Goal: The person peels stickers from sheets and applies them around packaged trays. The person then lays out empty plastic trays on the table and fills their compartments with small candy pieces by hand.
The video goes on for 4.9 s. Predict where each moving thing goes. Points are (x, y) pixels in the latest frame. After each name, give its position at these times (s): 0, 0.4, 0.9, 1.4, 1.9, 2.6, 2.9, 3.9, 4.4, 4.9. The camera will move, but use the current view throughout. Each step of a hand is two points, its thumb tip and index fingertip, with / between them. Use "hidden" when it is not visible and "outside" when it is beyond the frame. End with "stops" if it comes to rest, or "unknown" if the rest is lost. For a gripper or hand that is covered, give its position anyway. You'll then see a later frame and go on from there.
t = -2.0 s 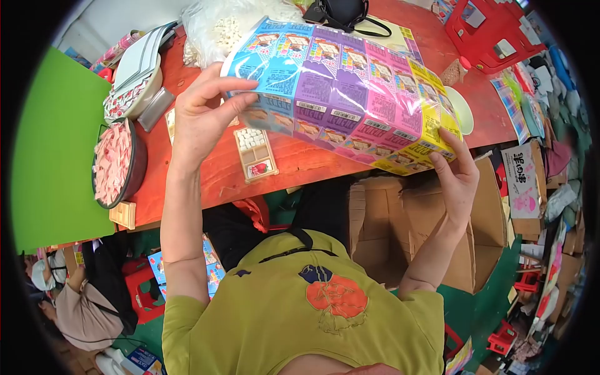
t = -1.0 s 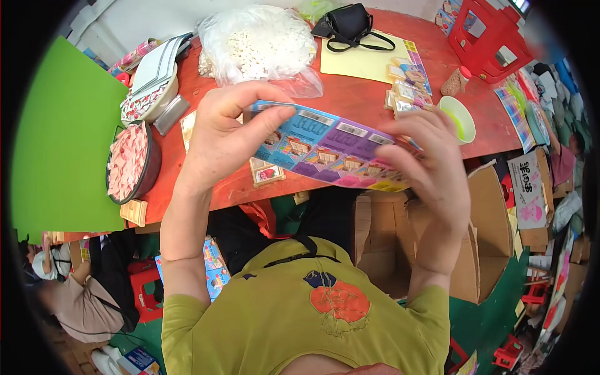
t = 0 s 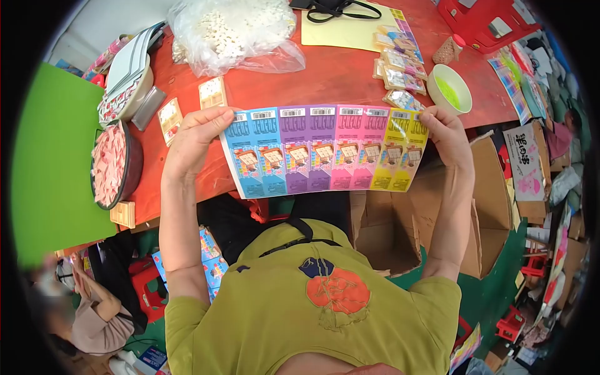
multicolored sticker sheet: (328, 152) (322, 130) (309, 113) (313, 112) (311, 115) (307, 115) (307, 115) (309, 109) (310, 101) (311, 96)
blue sticker strip: hidden hidden hidden hidden hidden hidden hidden (313, 141) (466, 118) (248, 150)
left hand: (229, 112)/(240, 113) (239, 141)/(245, 146) (281, 162)/(290, 164) (287, 167)/(294, 166) (286, 171)/(294, 169) (288, 172)/(293, 167) (288, 173)/(294, 168) (285, 168)/(291, 169) (291, 167)/(294, 169) (248, 178)/(260, 158)
right hand: (420, 115)/(416, 118) (363, 46)/(366, 44) (266, 43)/(265, 37) (291, 134)/(284, 116) (294, 164)/(292, 161) (291, 163)/(292, 162) (291, 162)/(292, 159) (319, 135)/(313, 135) (495, 148)/(497, 125) (261, 168)/(259, 164)

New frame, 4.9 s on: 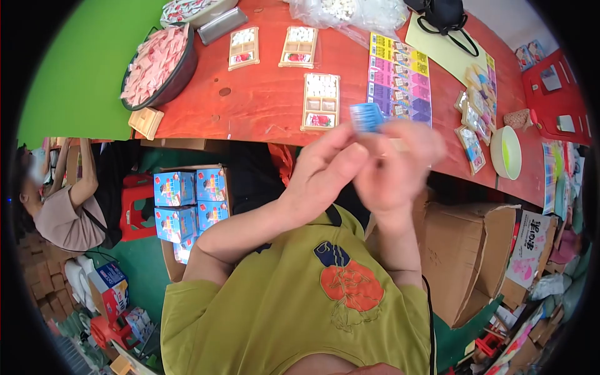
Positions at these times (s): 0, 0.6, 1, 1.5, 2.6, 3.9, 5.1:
beige packaged candy tray: (321, 102) (321, 102) (321, 102) (319, 102) (309, 151) (298, 234) (484, 100)
blue sticker strip: (368, 117) (308, 108) (318, 96) (317, 102) (300, 165) (303, 215) (485, 104)
left hand: (360, 146)/(373, 131) (256, 101)/(286, 105) (292, 92)/(293, 102) (297, 101)/(289, 109) (291, 169)/(279, 162) (297, 214)/(304, 204) (327, 141)/(330, 141)
right hand: (369, 142)/(375, 137) (359, 106)/(346, 90) (354, 97)/(359, 76) (350, 107)/(335, 96) (319, 158)/(317, 140) (308, 226)/(303, 216) (497, 102)/(500, 96)

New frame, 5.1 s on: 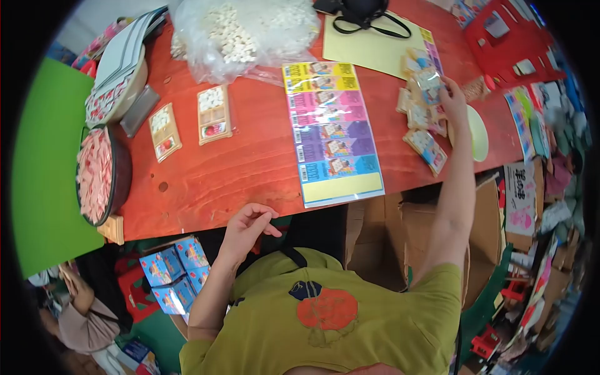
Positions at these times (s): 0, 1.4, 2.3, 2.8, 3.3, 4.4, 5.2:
multicolored sticker sheet: (332, 129) (310, 159) (314, 164) (316, 161) (324, 139) (327, 144) (327, 144)
beige packaged candy tray: (214, 113) (214, 113) (214, 113) (214, 113) (214, 113) (219, 132) (221, 201)
blue sticker strip: hidden (308, 205) (303, 208) (301, 210) (498, 188) (409, 162) (226, 238)
left hand: (266, 214)/(270, 212) (285, 219)/(291, 213) (289, 223)/(294, 220) (293, 217)/(299, 220) (287, 176)/(285, 178) (229, 132)/(205, 128) (220, 253)/(243, 240)
right hand: (444, 85)/(446, 76) (306, 227)/(302, 204) (294, 223)/(291, 218) (306, 206)/(304, 202) (515, 210)/(519, 198) (460, 179)/(448, 154) (248, 239)/(242, 244)

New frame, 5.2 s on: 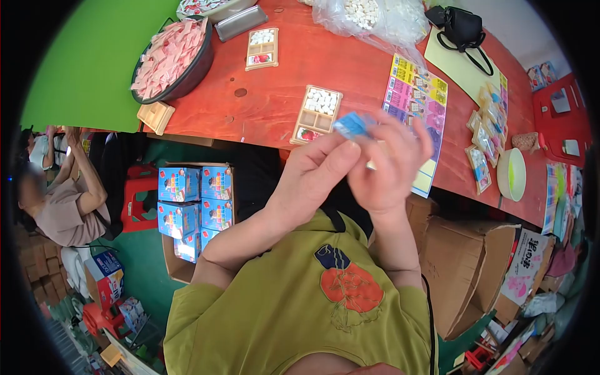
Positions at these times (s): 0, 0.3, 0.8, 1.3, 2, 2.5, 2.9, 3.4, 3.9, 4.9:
beige packaged candy tray: (317, 115) (317, 115) (317, 115) (315, 118) (291, 149) (317, 158) (323, 155) (343, 197) (316, 239) (327, 184)
blue sticker strip: (352, 127) (321, 108) (318, 113) (314, 118) (291, 155) (307, 168) (313, 165) (294, 181) (326, 220) (480, 145)
left hand: (344, 135)/(363, 139) (293, 114)/(311, 112) (291, 112)/(290, 121) (300, 115)/(287, 123) (280, 160)/(281, 150) (296, 173)/(287, 161) (303, 169)/(294, 159) (287, 180)/(298, 179) (290, 211)/(308, 196) (333, 203)/(334, 184)
right hand: (364, 141)/(367, 138) (391, 132)/(403, 106) (352, 117)/(363, 94) (341, 131)/(330, 117) (324, 154)/(318, 137) (327, 168)/(328, 147) (335, 166)/(335, 157) (339, 198)/(335, 184) (326, 238)/(331, 224) (348, 194)/(347, 180)

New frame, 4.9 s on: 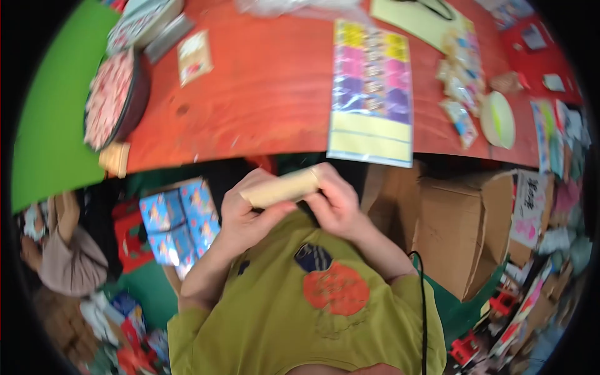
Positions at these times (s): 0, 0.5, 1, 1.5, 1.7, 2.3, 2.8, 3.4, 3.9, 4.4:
multicolored sticker sheet: (371, 89) (371, 89) (371, 89) (371, 89) (371, 90) (357, 101) (348, 98) (353, 96) (361, 81) (373, 90)
beige packaged candy tray: (281, 187) (483, 71) hidden hidden hidden hidden hidden hidden hidden hidden
beige packaged candy tray: (195, 58) (195, 58) (195, 58) (197, 49) (210, 76) (235, 113) stops
blue sticker strip: (455, 97) (480, 75) hidden hidden hidden hidden hidden hidden hidden hidden
purple sticker strip: hidden (365, 116) (365, 116) (365, 116) (365, 116) (365, 116) (365, 116) (355, 122) (483, 146) (306, 111)
left hand: (291, 208)/(287, 186) (289, 153)/(294, 136) (235, 107)/(235, 102) (215, 51)/(204, 37) (226, 80)/(218, 60) (308, 135)/(313, 145) (321, 141)/(324, 137) (322, 139)/(325, 136) (320, 102)/(321, 93) (276, 148)/(282, 127)
right hand: (308, 191)/(301, 177) (485, 80)/(491, 75) (468, 78)/(472, 75) (371, 93)/(379, 74) (346, 164)/(349, 122) (362, 171)/(350, 154) (329, 138)/(328, 131) (336, 128)/(337, 127) (500, 167)/(502, 155) (292, 158)/(285, 157)

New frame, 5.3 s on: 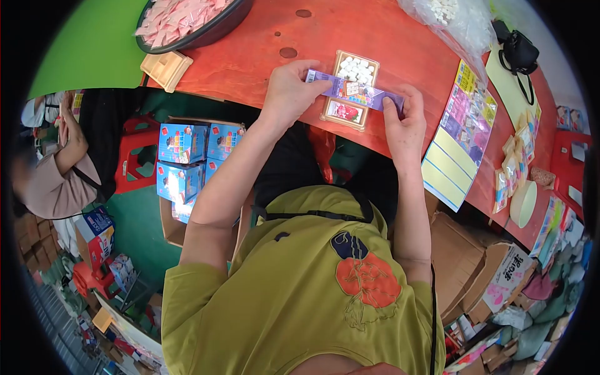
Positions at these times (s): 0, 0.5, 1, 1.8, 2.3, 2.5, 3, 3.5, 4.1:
beige packaged candy tray: (351, 90) (338, 116) (329, 129) (367, 143) (377, 186) (359, 220) (388, 200) (529, 162) (534, 163)
purple sticker strip: (354, 92) (336, 118) (319, 123) (342, 138) (324, 130) (365, 187) (445, 160) (493, 143) hidden
left hand: (328, 82)/(321, 71) (308, 116)/(297, 102) (318, 142)/(325, 139) (357, 168)/(360, 163) (361, 183)/(344, 174) (368, 212)/(361, 195) (392, 205)/(406, 194) (416, 151)/(432, 128) (432, 181)/(446, 173)
right hand: (388, 100)/(396, 86) (370, 132)/(352, 117) (365, 145)/(355, 128) (390, 160)/(378, 149) (373, 188)/(386, 174) (366, 210)/(384, 205) (396, 210)/(407, 188) (533, 164)/(539, 167) (494, 169)/(498, 165)

